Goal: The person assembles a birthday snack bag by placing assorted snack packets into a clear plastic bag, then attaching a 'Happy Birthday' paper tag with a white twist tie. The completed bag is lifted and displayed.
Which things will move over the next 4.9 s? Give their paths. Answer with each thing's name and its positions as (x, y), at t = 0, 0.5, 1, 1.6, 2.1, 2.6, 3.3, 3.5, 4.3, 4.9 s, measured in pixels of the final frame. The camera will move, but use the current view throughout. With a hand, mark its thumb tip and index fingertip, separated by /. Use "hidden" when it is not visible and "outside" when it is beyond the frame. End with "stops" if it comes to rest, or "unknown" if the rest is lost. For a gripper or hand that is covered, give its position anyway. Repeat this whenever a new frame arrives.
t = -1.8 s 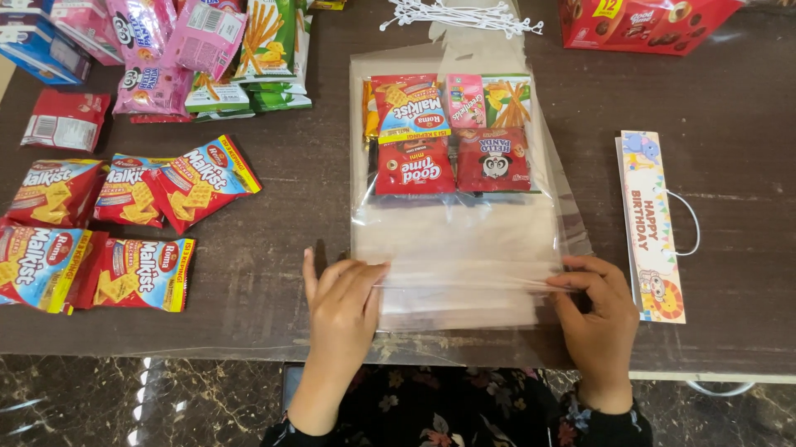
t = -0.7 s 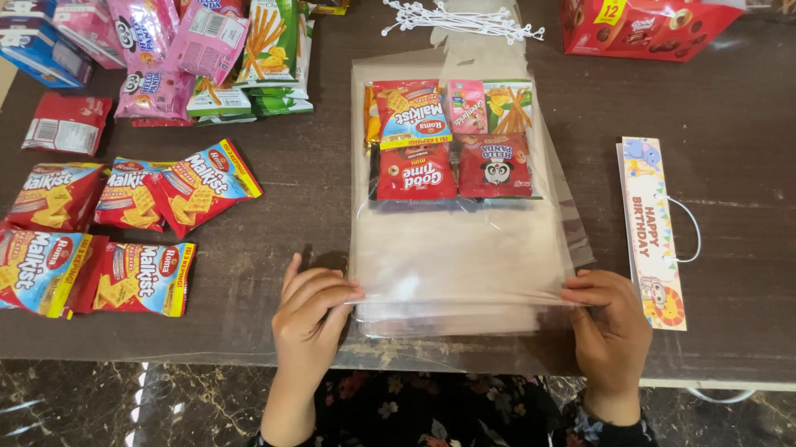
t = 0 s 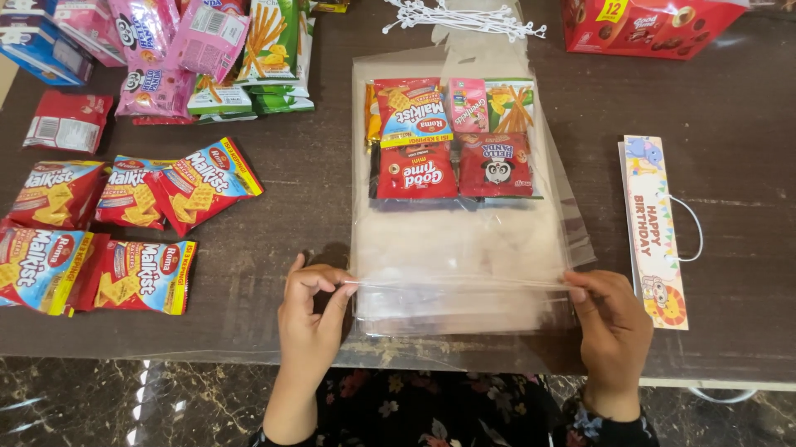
clear plastic bag filled with snack packets: (458, 166) (458, 165) (457, 165) (456, 160) (454, 159) (455, 157) (454, 156) (455, 154) stops
left hand: (349, 285)/(328, 294) (346, 276)/(357, 275) (357, 278)/(367, 263) (363, 260)/(368, 255) (354, 237)/(342, 227) (364, 242)/(364, 222) (373, 255)/(365, 227) (365, 242)/(374, 228) (357, 217)/(344, 205) (358, 214)/(347, 215)
right hand: (574, 287)/(569, 277) (566, 280)/(559, 267) (552, 278)/(549, 259) (564, 266)/(558, 254) (563, 239)/(579, 232) (570, 239)/(558, 235) (548, 250)/(546, 235) (554, 246)/(547, 241) (553, 221)/(569, 210) (517, 236)/(516, 220)

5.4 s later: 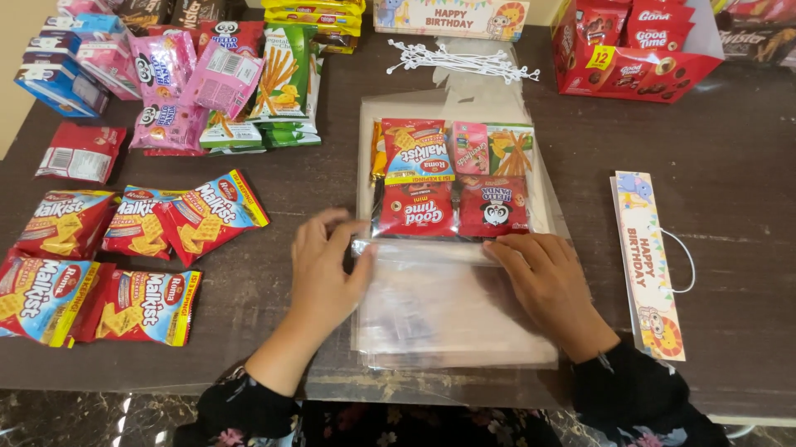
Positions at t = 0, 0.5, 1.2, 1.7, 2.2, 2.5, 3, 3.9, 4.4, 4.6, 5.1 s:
Happy Birthday paper tag with white loop: (647, 263) (647, 263) (647, 263) (647, 263) (647, 263) (647, 263) (650, 280) (648, 280) (643, 281) (638, 270) (660, 251)
left hand: (369, 249)/(366, 228) (440, 249)/(449, 243) (416, 272)/(436, 261) (426, 277)/(450, 262) (466, 256)/(475, 250) (461, 251)/(475, 248) (458, 253)/(474, 249) (460, 255)/(477, 251) (460, 254)/(474, 252) (454, 250)/(480, 253) (454, 254)/(485, 254)
right hand: (502, 251)/(491, 249) (514, 254)/(499, 245) (546, 249)/(529, 251) (554, 245)/(535, 250) (549, 253)/(539, 239) (678, 302)/(659, 271) (658, 312)/(641, 278) (654, 297)/(645, 270) (665, 322)/(654, 294) (653, 308)/(643, 283) (655, 278)/(630, 256)

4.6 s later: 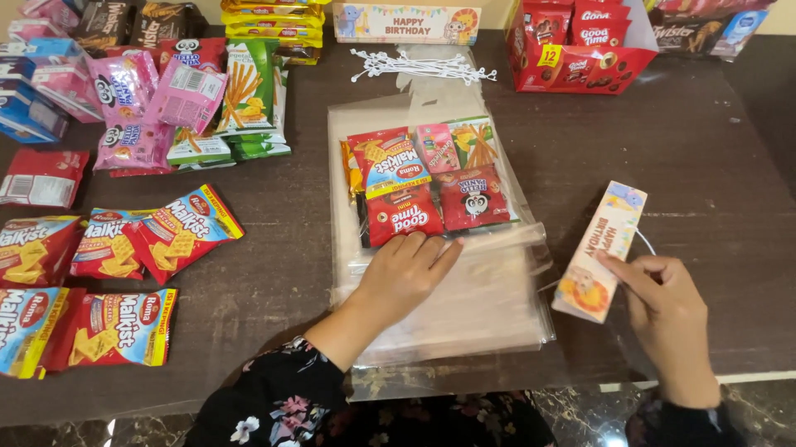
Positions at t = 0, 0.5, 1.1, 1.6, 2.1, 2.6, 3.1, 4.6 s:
Happy Birthday paper tag with white loop: (603, 250) (619, 230) (595, 225) (562, 220) (562, 222) (551, 227) (567, 233) (545, 238)
left hand: (431, 245)/(455, 245) (432, 249)/(460, 246) (431, 251)/(463, 248) (450, 255)/(463, 247) (446, 253)/(448, 254) (455, 259)/(472, 247) (432, 257)/(477, 248) (436, 254)/(437, 252)
right hand: (621, 284)/(610, 261) (620, 256)/(594, 237) (590, 239)/(555, 232) (525, 239)/(516, 244) (498, 240)/(492, 243) (494, 259)/(490, 236) (549, 266)/(542, 219) (507, 251)/(488, 247)

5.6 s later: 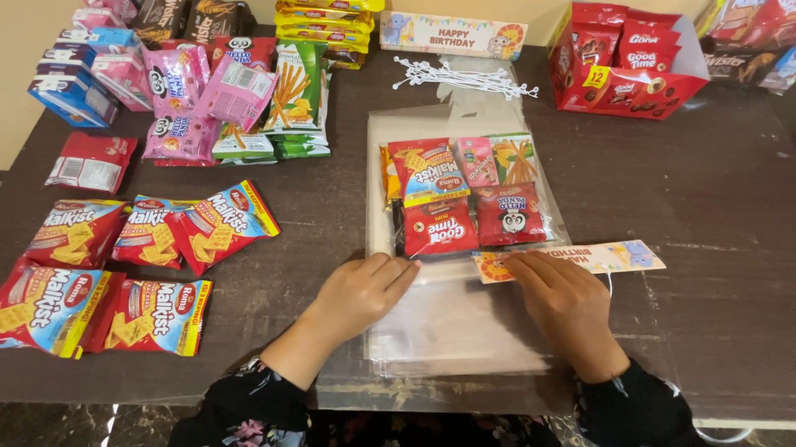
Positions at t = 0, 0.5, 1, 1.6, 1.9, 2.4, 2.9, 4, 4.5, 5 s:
Happy Birthday paper tag with white loop: (568, 261) (545, 260) (529, 264) (529, 263) (516, 263) (494, 266) (495, 266) (482, 265) (482, 270) (486, 272)
left hand: (405, 274)/(414, 267) (404, 274)/(413, 269) (404, 270)/(415, 263) (386, 275)/(389, 274) (390, 274)/(388, 277) (388, 284)/(378, 266) (391, 285)/(396, 271) (399, 287)/(400, 275) (397, 285)/(398, 280) (398, 290)/(398, 284)
right hand: (526, 271)/(508, 266) (501, 273)/(483, 268) (480, 276)/(463, 272) (478, 268)/(458, 264) (463, 273)/(447, 268) (440, 275)/(426, 271) (441, 271)/(425, 268) (424, 275)/(408, 269) (511, 316)/(530, 254) (562, 295)/(583, 252)

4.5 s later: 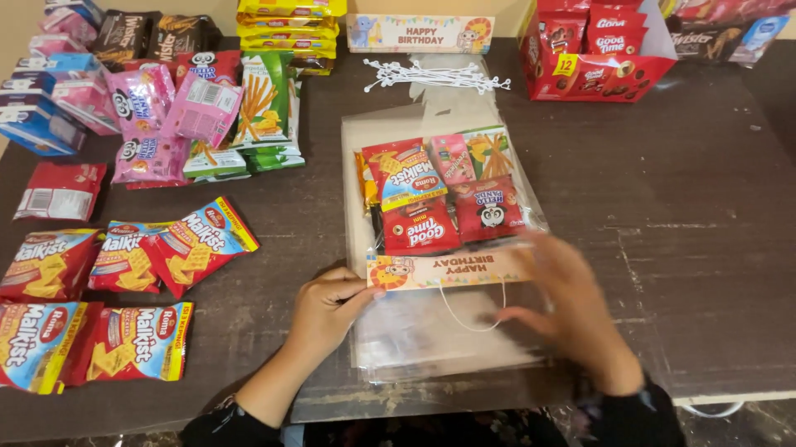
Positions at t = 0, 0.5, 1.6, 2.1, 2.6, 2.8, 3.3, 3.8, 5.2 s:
left hand: (380, 290)/(381, 285) (382, 295)/(381, 289) (374, 304)/(362, 298) (379, 319)/(359, 290) (382, 316)/(378, 285) (380, 310)/(378, 281) stops
right hand: (495, 312)/(509, 249) (547, 286)/(564, 242) (543, 292)/(550, 271) (548, 289)/(552, 273) (548, 289)/(557, 269) (551, 289)/(563, 271) (545, 287)/(552, 254) (497, 296)/(486, 260) (540, 299)/(559, 261)

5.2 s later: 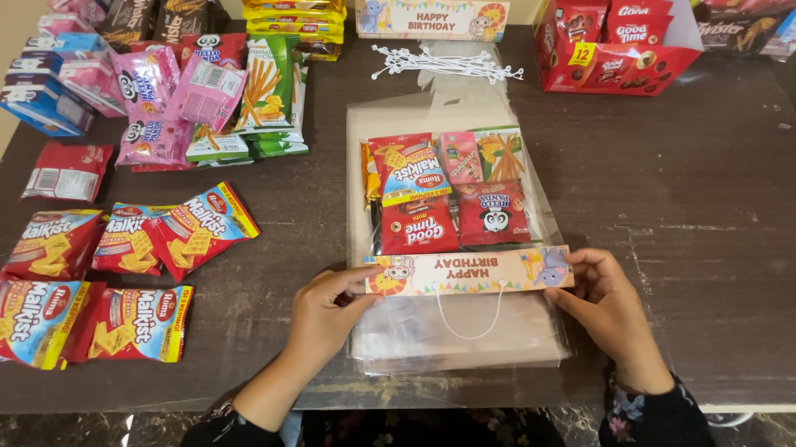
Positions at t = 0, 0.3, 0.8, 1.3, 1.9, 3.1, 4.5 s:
clear plastic bag filled with snack packets: (451, 199) (452, 199) (453, 197) (455, 200) (456, 201) (447, 243) (437, 238)
Happy Birthday paper tag with white loop: (468, 271) (468, 267) (470, 267) (472, 268) (470, 268) (405, 299) (382, 275)
left hand: (383, 300)/(378, 267) (382, 298)/(376, 268) (394, 302)/(372, 285) (381, 302)/(380, 288) (379, 304)/(377, 285) (300, 251)/(310, 260) (389, 278)/(386, 261)
right hand: (543, 297)/(564, 259) (549, 285)/(563, 267) (549, 284)/(550, 259) (552, 285)/(555, 263) (558, 278)/(559, 265) (487, 365)/(484, 348) (500, 250)/(489, 217)

